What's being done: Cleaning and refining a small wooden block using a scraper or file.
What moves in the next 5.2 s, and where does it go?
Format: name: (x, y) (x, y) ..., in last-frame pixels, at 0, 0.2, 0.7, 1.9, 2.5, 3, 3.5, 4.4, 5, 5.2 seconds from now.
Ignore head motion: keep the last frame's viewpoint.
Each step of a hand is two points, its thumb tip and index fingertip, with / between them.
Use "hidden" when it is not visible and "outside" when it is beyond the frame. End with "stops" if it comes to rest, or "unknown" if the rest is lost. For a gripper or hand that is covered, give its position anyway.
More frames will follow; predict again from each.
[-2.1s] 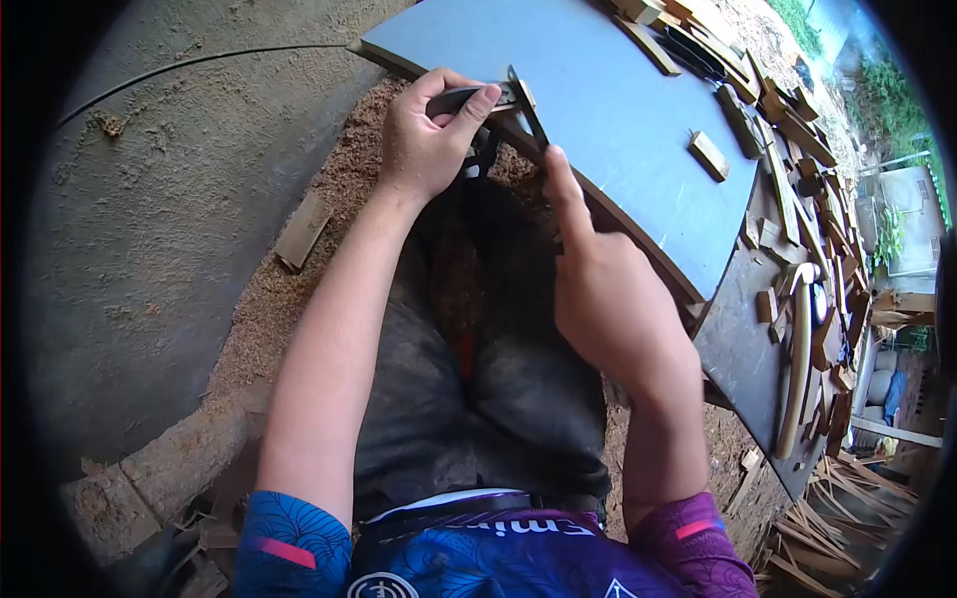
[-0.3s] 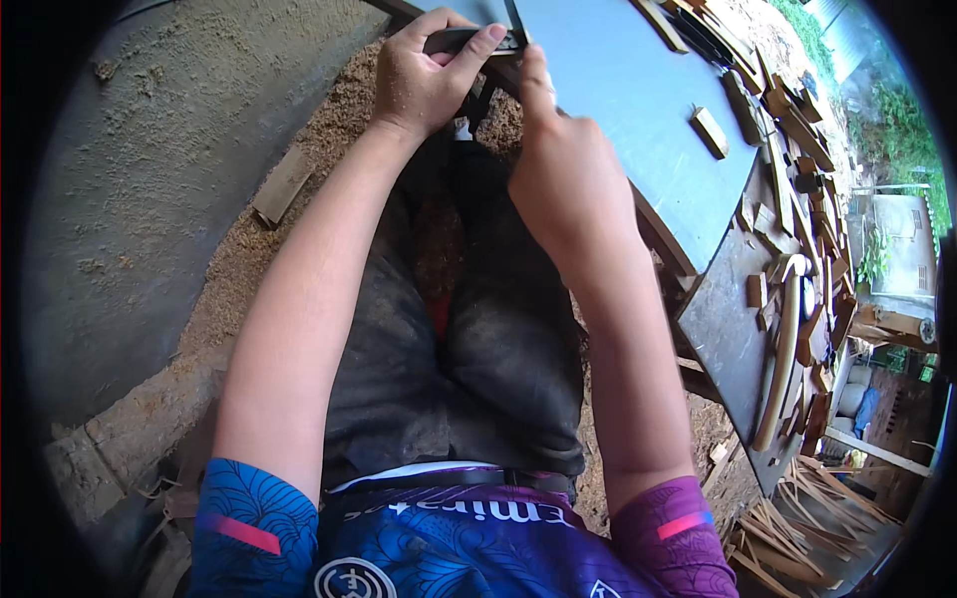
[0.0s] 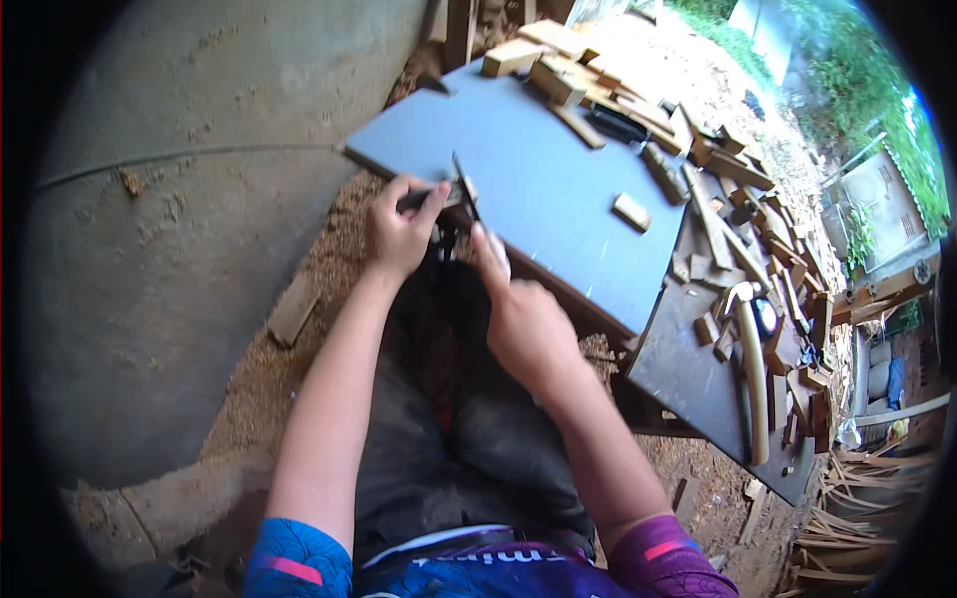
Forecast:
thin metal saw blade with a wrapped handle: (474, 214) (484, 233) (472, 217) (460, 188) (459, 189) (456, 186) (460, 180) (483, 229) (466, 202) (468, 208)
left hand: (449, 187)/(436, 195) (444, 194)/(431, 206) (425, 191)/(414, 204) (434, 188)/(422, 200) (428, 192)/(416, 202) (427, 185)/(415, 196) (428, 179)/(413, 190) (445, 186)/(433, 196) (435, 189)/(425, 200) (437, 197)/(424, 205)
right hand: (509, 311)/(491, 232) (516, 330)/(513, 245) (493, 285)/(490, 218) (474, 257)/(480, 184) (471, 267)/(475, 189) (469, 258)/(476, 185) (470, 258)/(473, 187) (501, 316)/(500, 238) (490, 289)/(482, 212) (494, 298)/(488, 216)

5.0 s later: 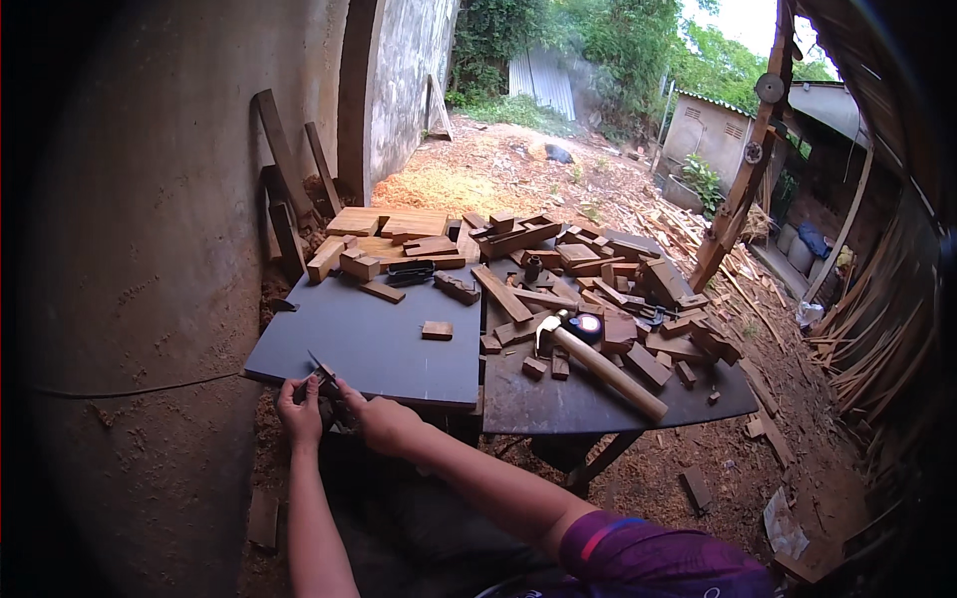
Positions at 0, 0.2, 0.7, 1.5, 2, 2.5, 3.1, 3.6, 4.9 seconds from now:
thin metal saw blade with a wrapped handle: (330, 378) (333, 381) (326, 379) (331, 380) (324, 380) (321, 379) (328, 362) (331, 368) (325, 358)
right hand: (373, 427)/(344, 380) (379, 431)/(348, 381) (365, 431)/(343, 383) (372, 433)/(345, 386) (365, 429)/(340, 380) (360, 427)/(338, 380) (370, 417)/(343, 368) (382, 417)/(347, 372) (374, 402)/(341, 360)

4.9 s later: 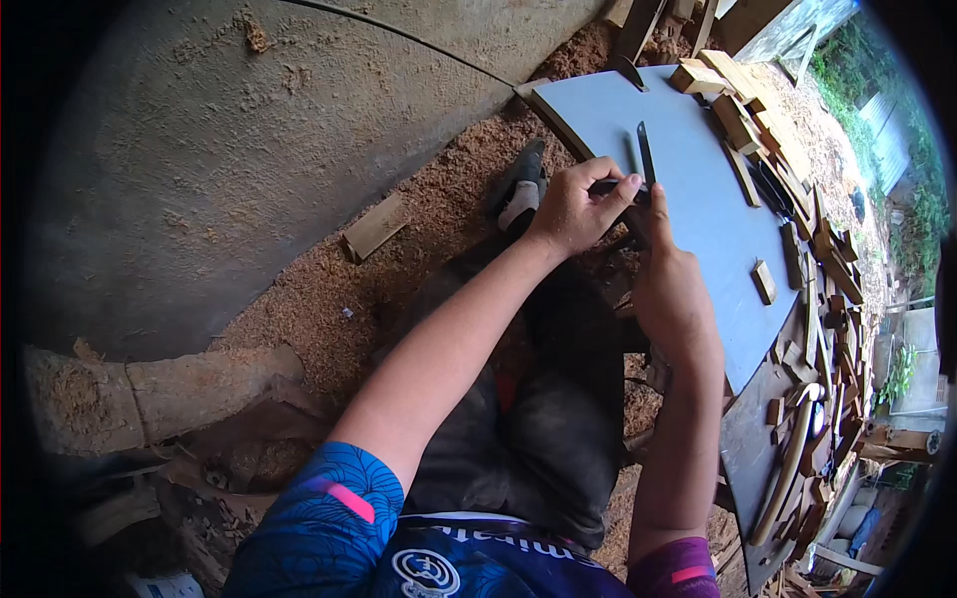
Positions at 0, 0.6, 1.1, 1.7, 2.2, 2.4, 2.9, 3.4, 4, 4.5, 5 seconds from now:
thin metal saw blade with a wrapped handle: (652, 179) (653, 199) (656, 195) (650, 190) (654, 220) (650, 191) (637, 193) (657, 222) (642, 192) stops
left hand: (634, 183)/(621, 194) (636, 190)/(621, 198) (641, 187)/(625, 197) (636, 186)/(622, 194) (632, 186)/(618, 197) (633, 187)/(619, 198) (621, 181)/(606, 195) (640, 190)/(625, 193) (631, 207)/(616, 193) (618, 201)/(601, 194) (611, 195)/(598, 190)
right hand: (655, 279)/(665, 201) (650, 295)/(659, 221) (653, 283)/(668, 212) (651, 280)/(667, 209) (649, 311)/(671, 237) (648, 279)/(664, 209) (637, 288)/(655, 216) (663, 303)/(674, 228) (647, 282)/(659, 209) (639, 288)/(656, 209) (640, 305)/(661, 218)

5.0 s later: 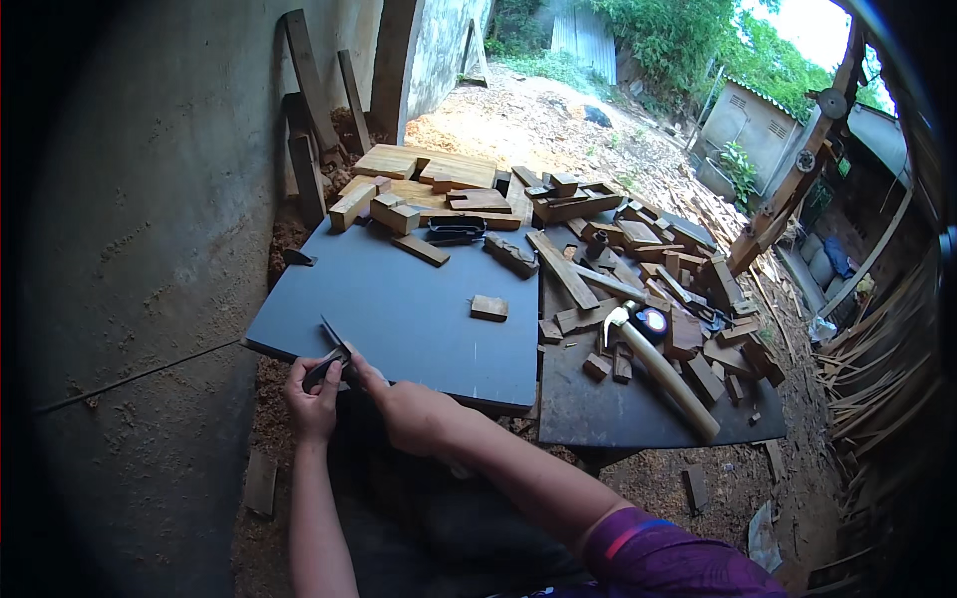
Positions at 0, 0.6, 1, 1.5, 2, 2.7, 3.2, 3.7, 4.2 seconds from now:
thin metal saw blade with a wrapped handle: (342, 348) (354, 365) (348, 366) (331, 360) (341, 344) (352, 358) (366, 375) (378, 379) (375, 372)
right hand: (403, 419)/(367, 352) (404, 436)/(370, 368) (399, 434)/(367, 367) (386, 417)/(356, 351) (400, 411)/(360, 351) (410, 416)/(374, 363) (423, 425)/(384, 374) (432, 433)/(393, 380) (424, 429)/(387, 375)

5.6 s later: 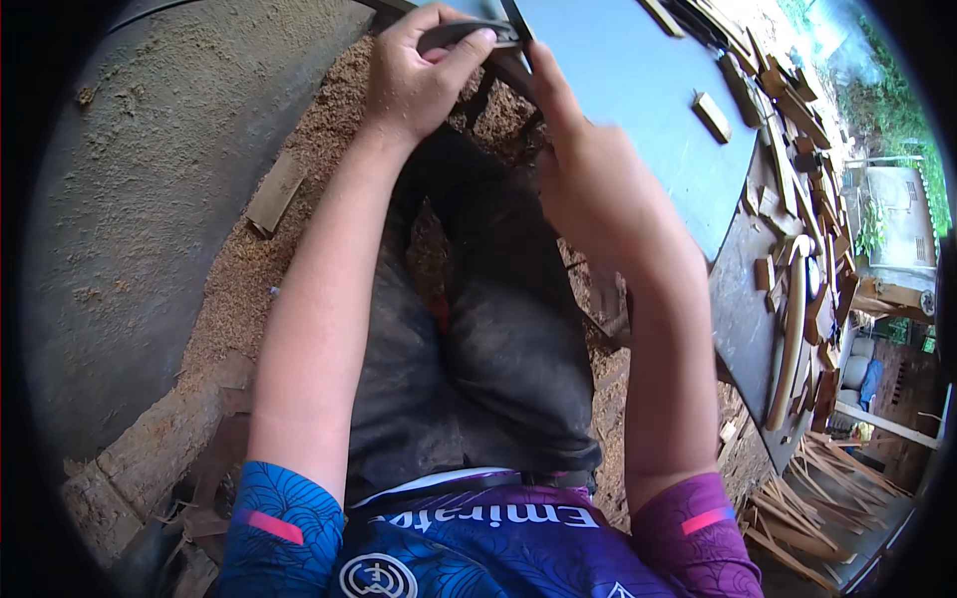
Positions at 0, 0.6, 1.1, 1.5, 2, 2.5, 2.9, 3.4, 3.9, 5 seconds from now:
thin metal saw blade with a wrapped handle: (528, 40) (502, 34) (516, 65) (504, 52) (536, 88) (535, 70) (531, 66) (507, 19) (514, 60) (515, 51)
right hand: (556, 168)/(541, 77) (542, 152)/(528, 55) (552, 176)/(540, 76) (546, 172)/(536, 76) (577, 201)/(559, 91) (564, 188)/(556, 89) (558, 185)/(555, 75) (541, 135)/(534, 41) (546, 172)/(541, 71) (551, 167)/(545, 64)

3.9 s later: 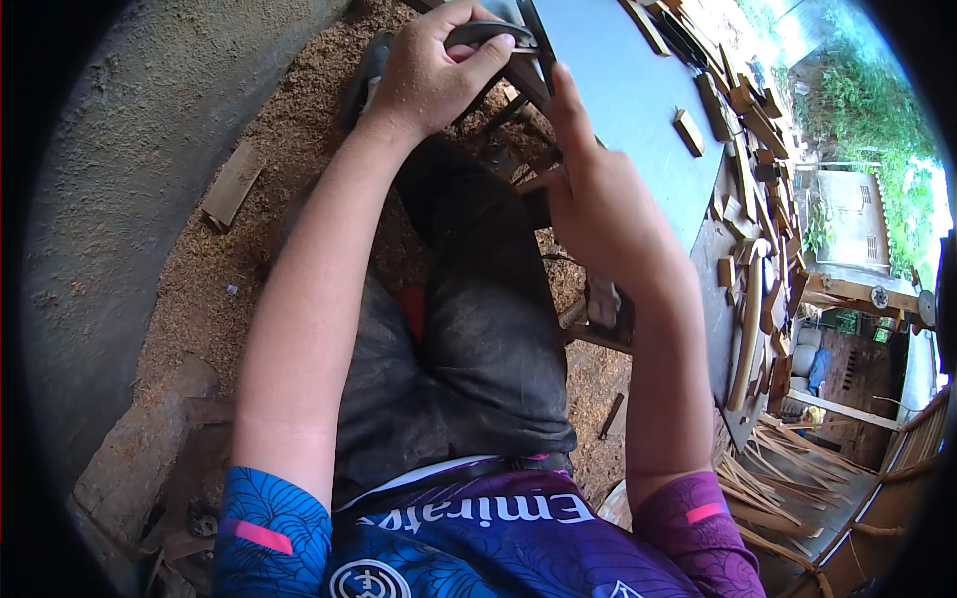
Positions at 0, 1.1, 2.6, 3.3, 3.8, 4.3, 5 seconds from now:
thin metal saw blade with a wrapped handle: (549, 63) (550, 54) (551, 77) (475, 279) (454, 245) (433, 233) (467, 228)
left hand: (513, 37)/(508, 34) (517, 41)/(511, 38) (508, 45)/(502, 47) (488, 37)/(478, 37) (489, 49)/(474, 47) (490, 50)/(472, 49) (490, 72)/(478, 65)
right hand: (562, 175)/(572, 78) (565, 171)/(576, 73) (569, 215)/(581, 105) (515, 336)/(503, 277) (496, 316)/(488, 266) (479, 298)/(474, 250) (488, 261)/(480, 235)

